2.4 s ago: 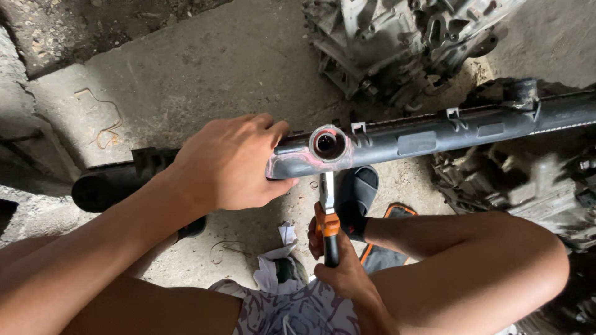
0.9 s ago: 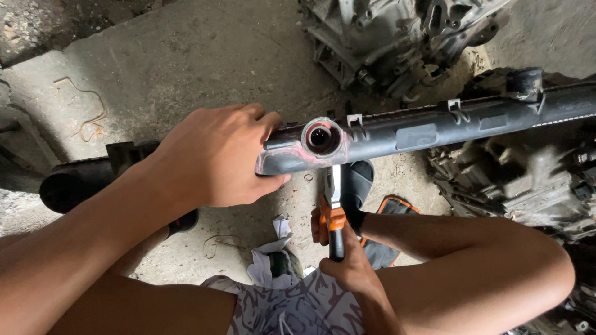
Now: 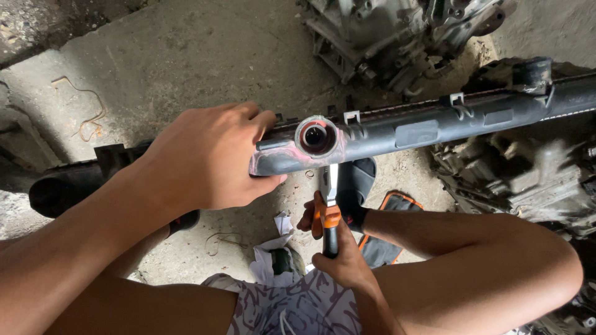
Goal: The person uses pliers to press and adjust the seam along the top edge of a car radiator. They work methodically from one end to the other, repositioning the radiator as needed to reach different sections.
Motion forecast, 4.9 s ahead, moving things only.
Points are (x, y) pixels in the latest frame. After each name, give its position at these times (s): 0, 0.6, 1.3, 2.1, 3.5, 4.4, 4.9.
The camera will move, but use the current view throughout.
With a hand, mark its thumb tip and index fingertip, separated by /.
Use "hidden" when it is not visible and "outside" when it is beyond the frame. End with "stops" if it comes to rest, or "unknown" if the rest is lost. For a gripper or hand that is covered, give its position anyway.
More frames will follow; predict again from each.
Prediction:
black car radiator: (351, 140) (333, 138) (321, 150) (327, 141) (324, 129) (323, 129) (322, 134)
orange and black pliers: (330, 212) (317, 212) (320, 218) (319, 209) (317, 197) (318, 198) (319, 202)
left hand: (276, 180)/(260, 129) (262, 175)/(253, 124) (246, 184)/(231, 134) (254, 176)/(248, 122) (256, 162)/(250, 117) (255, 163)/(248, 120) (254, 166)/(245, 120)
right hand: (317, 260)/(315, 198) (303, 265)/(303, 205) (308, 276)/(308, 216) (305, 259)/(297, 206) (303, 241)/(300, 191) (306, 243)/(305, 185) (306, 253)/(299, 209)

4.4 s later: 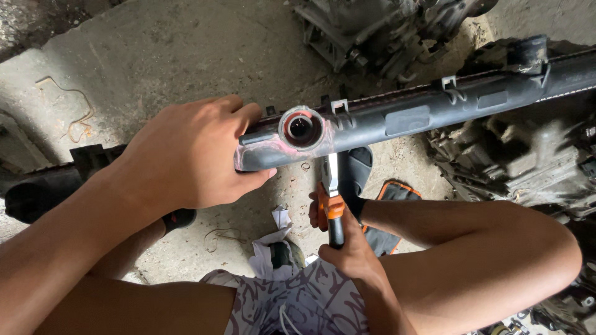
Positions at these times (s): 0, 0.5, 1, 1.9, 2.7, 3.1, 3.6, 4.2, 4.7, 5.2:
black car radiator: (340, 129) (339, 135) (323, 164) (344, 166) (346, 183) (352, 190) (359, 181) (353, 180) (347, 187) (344, 199)
orange and black pliers: (333, 203) (336, 208) (330, 231) (349, 232) (355, 252) (354, 237) (355, 234) (365, 243) (359, 249) (362, 263)
left hand: (264, 173)/(252, 125) (263, 177)/(249, 125) (237, 207)/(216, 156) (257, 215)/(239, 147) (255, 230)/(232, 166) (261, 240)/(242, 168) (271, 233)/(250, 164) (256, 231)/(235, 170) (239, 239)/(223, 174) (231, 249)/(214, 186)
right hand: (323, 252)/(318, 189) (324, 264)/(314, 217) (323, 304)/(308, 239) (340, 298)/(326, 228) (349, 334)/(332, 256) (343, 293)/(340, 231) (352, 287)/(349, 270) (352, 301)/(352, 287) (349, 299)/(349, 297) (349, 325)/(347, 317)

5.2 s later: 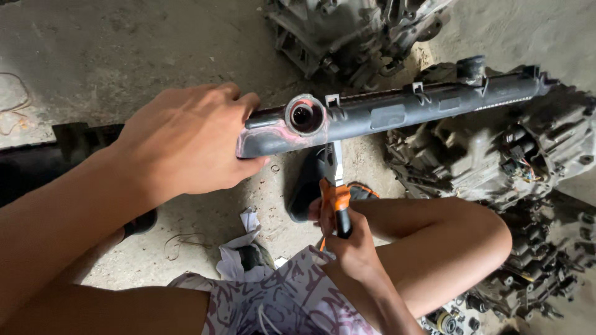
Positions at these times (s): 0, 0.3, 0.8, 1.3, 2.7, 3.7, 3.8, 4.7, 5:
black car radiator: (335, 122) (341, 126) (349, 123) (350, 121) (365, 124) (368, 124) (368, 124) (397, 155) (492, 188)
orange and black pliers: (339, 193) (345, 192) (352, 186) (352, 184) (365, 185) (363, 183) (365, 183) (359, 235) (395, 243)
left hand: (254, 158)/(238, 115) (271, 164)/(257, 114) (276, 158)/(253, 115) (274, 157)/(256, 113) (301, 160)/(280, 109) (306, 159)/(287, 118) (306, 159)/(285, 119) (294, 215)/(269, 132) (447, 210)/(476, 133)
right hand: (330, 241)/(329, 232) (335, 238)/(332, 225) (343, 229)/(338, 219) (339, 225)/(338, 218) (357, 229)/(356, 220) (356, 217)/(351, 175) (354, 216)/(357, 198) (369, 288)/(343, 240) (390, 273)/(373, 244)

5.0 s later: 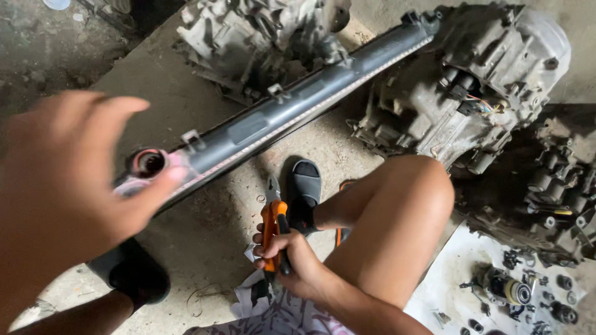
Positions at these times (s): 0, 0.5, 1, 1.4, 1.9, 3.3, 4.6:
black car radiator: (228, 144) (267, 127) (263, 122) (235, 140) (222, 148) (233, 158) (228, 169)
orange and black pliers: (276, 221) (327, 210) (343, 206) (338, 203) (324, 202) (345, 195) (262, 276)
left hand: (171, 179)/(134, 114) (311, 140)/(298, 88) (315, 131)/(299, 97) (285, 139)/(271, 105) (251, 150)/(248, 117) (290, 153)/(284, 130) (283, 292)/(267, 266)
right hand: (270, 250)/(259, 229) (318, 236)/(306, 211) (336, 231)/(321, 210) (333, 232)/(317, 209) (321, 230)/(305, 205) (350, 229)/(326, 202) (272, 311)/(264, 274)

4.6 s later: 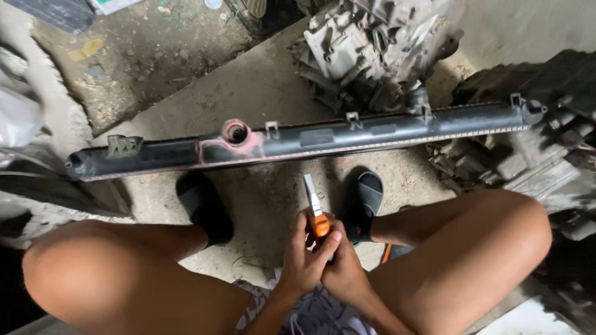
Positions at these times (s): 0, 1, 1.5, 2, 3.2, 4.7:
orange and black pliers: (319, 221) (274, 180) (272, 189) (281, 220) (284, 235) (293, 222)
left hand: (336, 233)/(326, 213) (280, 188)/(273, 157) (279, 197)/(271, 166) (286, 257)/(252, 215) (295, 238)/(294, 231) (308, 251)/(297, 212)
right hand: (317, 255)/(319, 223) (264, 211)/(263, 185) (264, 219)/(261, 200) (272, 255)/(270, 237) (271, 293)/(268, 258) (290, 281)/(286, 247)

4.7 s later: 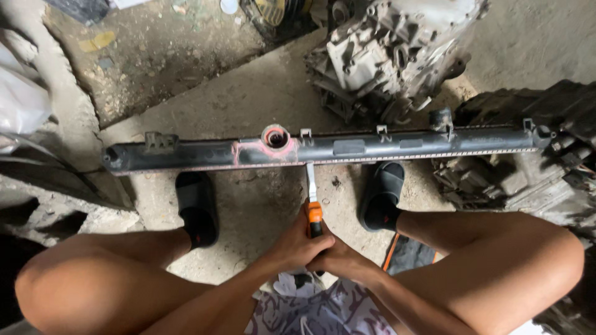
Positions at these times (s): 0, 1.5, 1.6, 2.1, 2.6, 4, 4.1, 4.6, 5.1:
left hand: (332, 238)/(319, 202) (326, 215)/(318, 189) (326, 216)/(318, 190) (325, 218)/(317, 193) (327, 224)/(323, 202) (328, 228)/(323, 221) (326, 226)/(322, 218) (328, 220)/(323, 207) (330, 219)/(323, 206)
right hand: (310, 269)/(306, 236) (299, 239)/(294, 224) (299, 240)/(296, 226) (300, 240)/(298, 229) (299, 245)/(298, 229) (302, 260)/(304, 239) (303, 259)/(304, 238) (307, 247)/(301, 227) (308, 242)/(305, 224)

